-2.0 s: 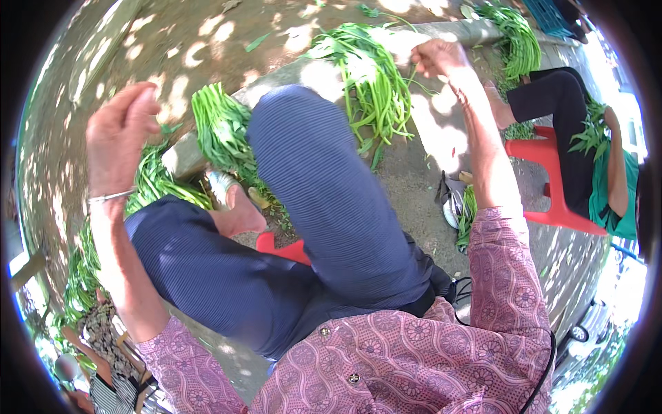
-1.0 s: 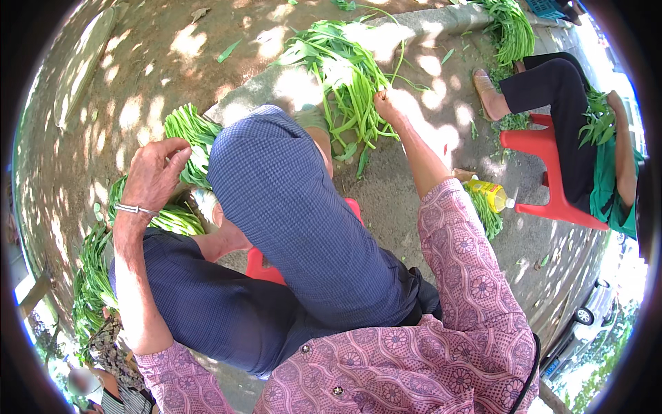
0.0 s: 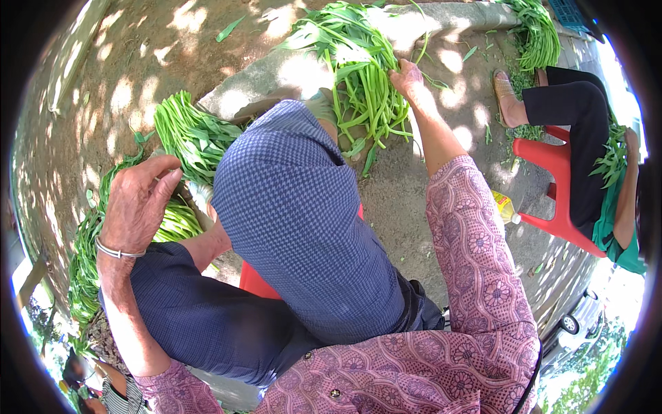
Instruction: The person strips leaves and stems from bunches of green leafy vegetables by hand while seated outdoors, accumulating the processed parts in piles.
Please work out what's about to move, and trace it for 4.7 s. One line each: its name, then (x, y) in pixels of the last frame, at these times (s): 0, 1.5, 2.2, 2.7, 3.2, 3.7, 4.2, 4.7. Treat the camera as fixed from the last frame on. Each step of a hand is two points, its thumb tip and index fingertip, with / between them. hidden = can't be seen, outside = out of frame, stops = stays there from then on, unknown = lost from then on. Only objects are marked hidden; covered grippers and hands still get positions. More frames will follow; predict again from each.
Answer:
bunch of leafy green stalks: (385, 64) outside (155, 96) (140, 82) (112, 96) (94, 128) (58, 170) (56, 218)
left hand: (176, 171)/(173, 163) (140, 128)/(153, 111) (148, 116)/(158, 113) (165, 119)/(157, 75) (129, 136)/(123, 100) (105, 159)/(96, 135) (69, 200)/(54, 185) (65, 238)/(57, 231)

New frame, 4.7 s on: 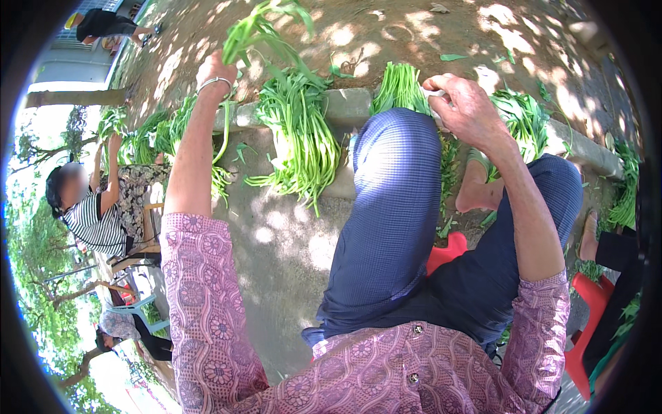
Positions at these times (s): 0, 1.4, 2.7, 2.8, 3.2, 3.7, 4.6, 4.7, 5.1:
bunch of leafy green stalks: (237, 47) (288, 126) (286, 127) (287, 125) (291, 123) hidden hidden hidden hidden
left hand: (230, 66)/(224, 55) (297, 147)/(285, 145) (283, 140)/(276, 141) (287, 138)/(279, 139) (288, 139)/(279, 134) (290, 137)/(281, 135) (457, 92)/(450, 85) (460, 97)/(454, 90) (463, 105)/(457, 97)
right hand: (435, 97)/(431, 84) (434, 103)/(431, 93) (449, 89)/(446, 81) (446, 89)/(443, 82) (444, 92)/(442, 85) (450, 87)/(450, 82) (579, 90)/(561, 80) (569, 147)/(561, 144) (534, 185)/(531, 190)

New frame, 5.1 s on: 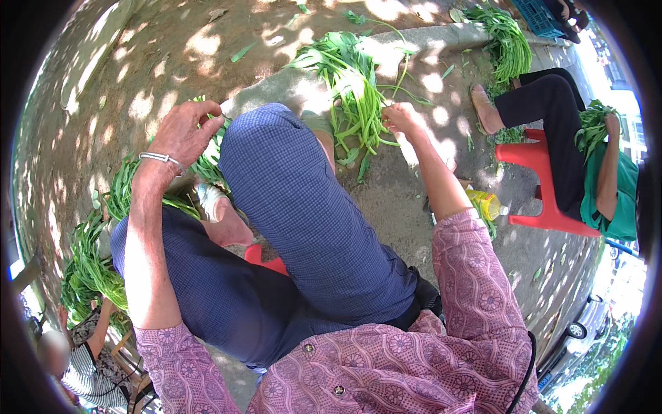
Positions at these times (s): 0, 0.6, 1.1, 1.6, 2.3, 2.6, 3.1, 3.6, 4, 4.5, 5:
bunch of leafy green stalks: hidden (363, 93) (371, 94) (365, 97) (367, 96) (367, 95) (377, 95) (388, 43) outside (212, 37) (164, 67)
left hand: (219, 120)/(216, 114) (227, 128)/(225, 121) (232, 126)/(228, 118) (226, 131)/(227, 123) (225, 131)/(226, 124) (228, 132)/(228, 122) (223, 130)/(225, 118) (221, 126)/(218, 115) (209, 101)/(212, 94) (190, 60)/(207, 58) (170, 76)/(178, 73)
right hand: (383, 110)/(383, 118) (371, 102)/(375, 104) (376, 108)/(383, 104) (358, 115)/(375, 104) (367, 112)/(376, 111) (366, 116)/(376, 114) (383, 105)/(387, 107) (388, 47)/(384, 51) outside (210, 55)/(221, 63) (165, 141)/(181, 81)

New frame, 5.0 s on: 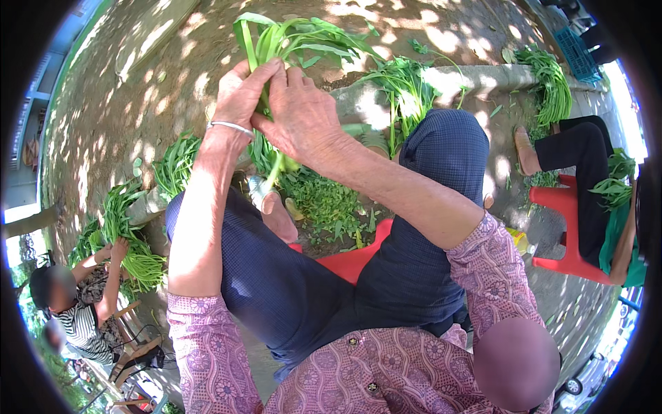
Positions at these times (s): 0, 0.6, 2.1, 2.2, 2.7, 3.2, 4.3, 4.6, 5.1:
bunch of leafy green stalks: (269, 52) (224, 53) (231, 62) (229, 60) (224, 55) (228, 44) (204, 54) (186, 66) (148, 76)
single leafy green sprig: hidden hidden hidden hidden hidden (341, 117) (374, 87) (406, 69) hidden
left hand: (275, 62)/(278, 62) (222, 62)/(226, 69) (237, 77)/(235, 84) (236, 75)/(235, 78) (231, 72)/(228, 75) (235, 62)/(233, 66) (207, 63)/(208, 63) (184, 79)/(188, 83) (158, 84)/(158, 91)
right hand: (256, 119)/(283, 70) (290, 49)/(291, 39) (302, 86)/(302, 95) (302, 89)/(303, 98) (298, 87)/(305, 98) (297, 50)/(312, 64) (371, 8)/(354, 17) (385, 1)/(374, 12) (345, 22)/(338, 33)

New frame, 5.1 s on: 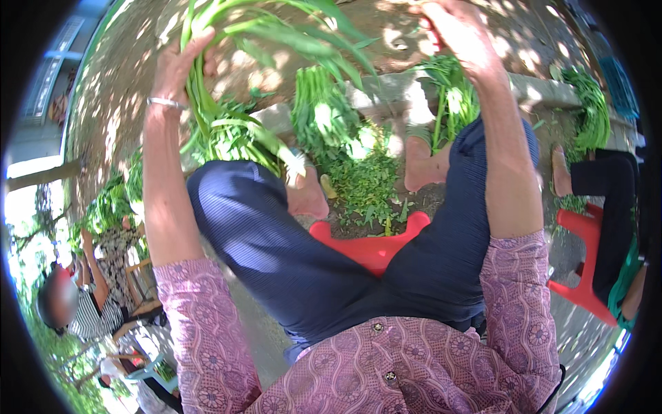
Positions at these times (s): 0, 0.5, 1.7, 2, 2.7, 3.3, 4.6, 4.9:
bunch of leafy green stalks: (202, 26) (168, 121) (222, 165) (225, 167) (222, 169) (226, 166) hidden hidden
single leafy green sprig: hidden hidden (384, 29) (385, 30) (378, 32) (374, 33) (358, 88) (328, 92)
left hand: (212, 34)/(210, 42) (178, 119)/(169, 127) (226, 182)/(225, 185) (236, 183)/(228, 185) (228, 179)/(224, 182) (237, 176)/(232, 179) (347, 63)/(361, 67) (337, 69)/(344, 76)
right hand: (420, 7)/(411, 16) (402, 15)/(397, 20) (397, 26)/(393, 30) (398, 24)/(394, 27) (390, 29)/(386, 32) (384, 33)/(381, 35) (367, 24)/(367, 40) (362, 24)/(359, 36)

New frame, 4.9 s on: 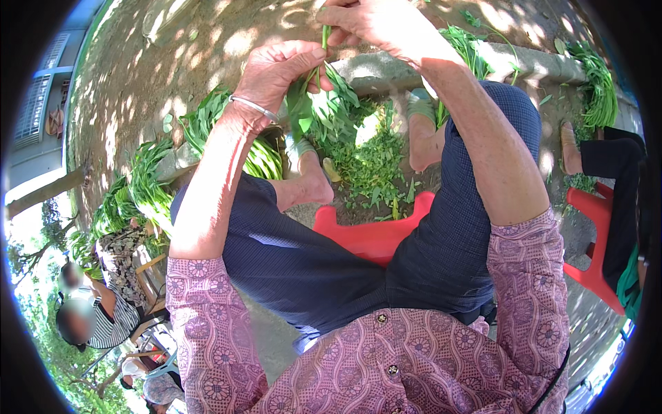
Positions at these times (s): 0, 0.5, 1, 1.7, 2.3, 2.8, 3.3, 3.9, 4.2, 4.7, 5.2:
single leafy green sprig: (312, 77) (295, 92) hidden hidden hidden hidden hidden hidden hidden hidden hidden
bunch of leafy green stalks: hidden hidden hidden hidden (471, 101) (486, 100) (476, 93) (483, 90) (474, 87) (468, 84) (483, 84)
left hand: (321, 51)/(330, 58) (286, 90)/(286, 90) (294, 62)/(287, 67) (325, 67)/(321, 64) (351, 73)/(346, 69) (364, 83)/(366, 78) (356, 88)/(359, 83) (362, 93)/(361, 87) (369, 93)/(365, 89) (363, 97)/(361, 91) (362, 97)/(357, 92)
right hand: (340, 1)/(339, 14) outside outside (480, 95)/(482, 98) (466, 115)/(468, 119) (495, 104)/(495, 101) (483, 102)/(484, 99) (487, 95)/(491, 95) (472, 95)/(478, 94) (461, 100)/(470, 96) (483, 80)/(484, 84)

